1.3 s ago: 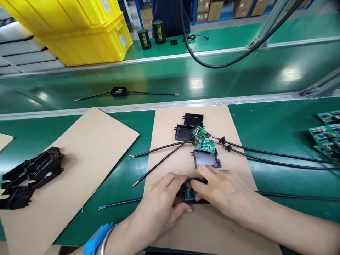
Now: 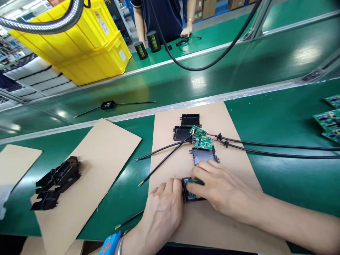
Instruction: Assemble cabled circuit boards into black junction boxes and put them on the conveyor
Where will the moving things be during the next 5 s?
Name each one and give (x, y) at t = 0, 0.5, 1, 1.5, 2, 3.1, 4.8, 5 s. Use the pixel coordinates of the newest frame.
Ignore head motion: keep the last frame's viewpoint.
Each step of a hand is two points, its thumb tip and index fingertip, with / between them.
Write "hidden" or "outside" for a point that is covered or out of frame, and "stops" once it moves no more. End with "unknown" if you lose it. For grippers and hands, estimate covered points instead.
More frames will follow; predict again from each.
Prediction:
green circuit board with cables: (192, 189) (187, 192) (192, 196) (200, 187) (195, 186) (197, 184) (180, 113) (181, 84)
black junction box: (192, 191) (188, 195) (193, 198) (202, 190) (199, 189) (199, 185) (180, 113) (181, 84)
left hand: (172, 191)/(179, 194) (178, 199)/(185, 199) (175, 194)/(182, 199) (192, 206)/(204, 196) (187, 204)/(199, 194) (192, 213)/(199, 198) (155, 120)/(155, 122) (167, 91)/(166, 91)
right hand: (197, 186)/(197, 192) (195, 198)/(196, 202) unknown

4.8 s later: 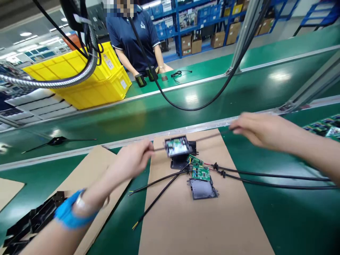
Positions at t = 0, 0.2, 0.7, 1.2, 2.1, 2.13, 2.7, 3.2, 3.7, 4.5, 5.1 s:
green circuit board with cables: (177, 147) (177, 115) (139, 140) stops
black junction box: (177, 147) (177, 115) (139, 140) stops
green circuit board with cables: (201, 173) (201, 173) (200, 175) (202, 201) (205, 225) (206, 226) (202, 227) (201, 228) (198, 226) (194, 222) (200, 218)
black junction box: (202, 188) (202, 188) (202, 188) (202, 188) (206, 229) (206, 230) (200, 226) (201, 228) (200, 228) (194, 224) (203, 224)
left hand: (153, 152)/(152, 155) (164, 121)/(163, 120) (190, 178)/(189, 170) (200, 209)/(198, 192) (194, 241)/(197, 211) (194, 242)/(197, 211) (194, 240)/(198, 213) (196, 241)/(195, 223) (187, 238)/(189, 235) (186, 235)/(192, 221) (192, 238)/(201, 228)
right hand: (235, 134)/(227, 134) (213, 106)/(210, 108) (208, 165)/(208, 171) (219, 198)/(218, 207) (221, 218)/(208, 221) (220, 218)/(210, 224) (209, 223)/(202, 222) (206, 221)/(206, 225) (203, 222)/(208, 229) (199, 229)/(204, 232) (203, 221)/(208, 224)

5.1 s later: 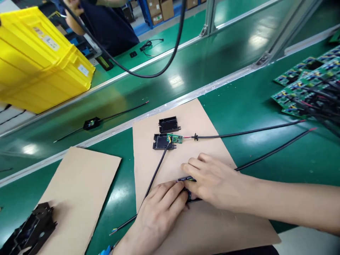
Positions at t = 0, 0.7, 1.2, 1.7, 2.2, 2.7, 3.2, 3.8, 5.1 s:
green circuit board with cables: (188, 186) (199, 187) (199, 183) (197, 179) (193, 180) (185, 181) (170, 181) (165, 190) (184, 181)
black junction box: (190, 190) (194, 188) (195, 187) (194, 184) (192, 184) (193, 184) (186, 184) (181, 189) (188, 183)
left hand: (182, 204)/(189, 193) (184, 203)/(181, 188) (186, 199)/(189, 188) (183, 198)/(189, 187) (187, 200)/(196, 193) (186, 201)/(204, 193) (191, 204)/(202, 192) (190, 203)/(201, 194) (197, 206)/(205, 187)
right hand: (189, 187)/(194, 188) (196, 191)/(192, 180) (194, 181)/(194, 176) (195, 179)/(194, 177) (200, 184)/(194, 175) (225, 178)/(222, 182) (211, 180)/(220, 190) (210, 180)/(215, 192) (214, 185)/(208, 183)

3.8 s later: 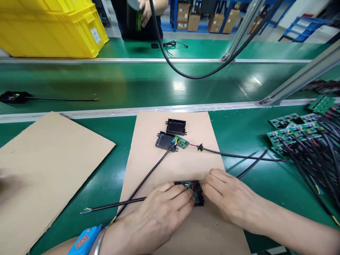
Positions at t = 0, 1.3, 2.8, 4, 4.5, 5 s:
green circuit board with cables: (191, 192) (206, 187) (230, 206) (170, 81) stops
black junction box: (193, 194) (207, 190) (230, 206) (170, 81) stops
green circuit board with cables: (181, 142) (181, 142) (181, 142) (190, 175) (166, 182) (178, 178)
black junction box: (166, 141) (166, 141) (166, 141) (166, 141) (166, 141) (181, 183)
left hand: (184, 210)/(195, 203) (189, 214)/(200, 197) (139, 193)/(145, 192) (191, 188)/(189, 173) (174, 186)/(172, 176) (168, 194)/(172, 168)
right hand: (209, 192)/(210, 204) (211, 197)/(202, 194) (245, 173)/(239, 174) (213, 175)/(216, 187) (181, 183)/(173, 179) (187, 173)/(184, 175)

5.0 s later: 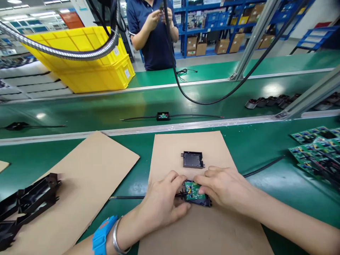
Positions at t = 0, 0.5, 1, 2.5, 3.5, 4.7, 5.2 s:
green circuit board with cables: (194, 191) (197, 196) (197, 197) (201, 202) (206, 196) (202, 193) (201, 192)
black junction box: (198, 197) (199, 197) (199, 197) (204, 203) (208, 196) (203, 195) (203, 193)
left hand: (186, 206)/(189, 180) (192, 211)/(190, 191) (191, 211)/(189, 193) (184, 194)/(190, 198) (198, 208)/(208, 204) (190, 213)/(203, 209) (198, 215)/(210, 204)
right hand: (204, 187)/(201, 188) (208, 197)/(203, 197) (209, 194)/(204, 198) (192, 191)/(192, 190) (216, 212)/(210, 188) (224, 191)/(220, 201) (222, 196)/(214, 199)

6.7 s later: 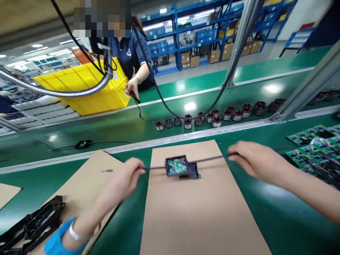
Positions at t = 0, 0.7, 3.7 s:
green circuit board with cables: (177, 166) (134, 130) (31, 165)
black junction box: (177, 166) (134, 130) (31, 165)
left hand: (141, 167)/(142, 170) (124, 135)/(121, 132) (288, 166)/(267, 156)
right hand: (231, 155)/(228, 155) (180, 107)/(178, 108) outside

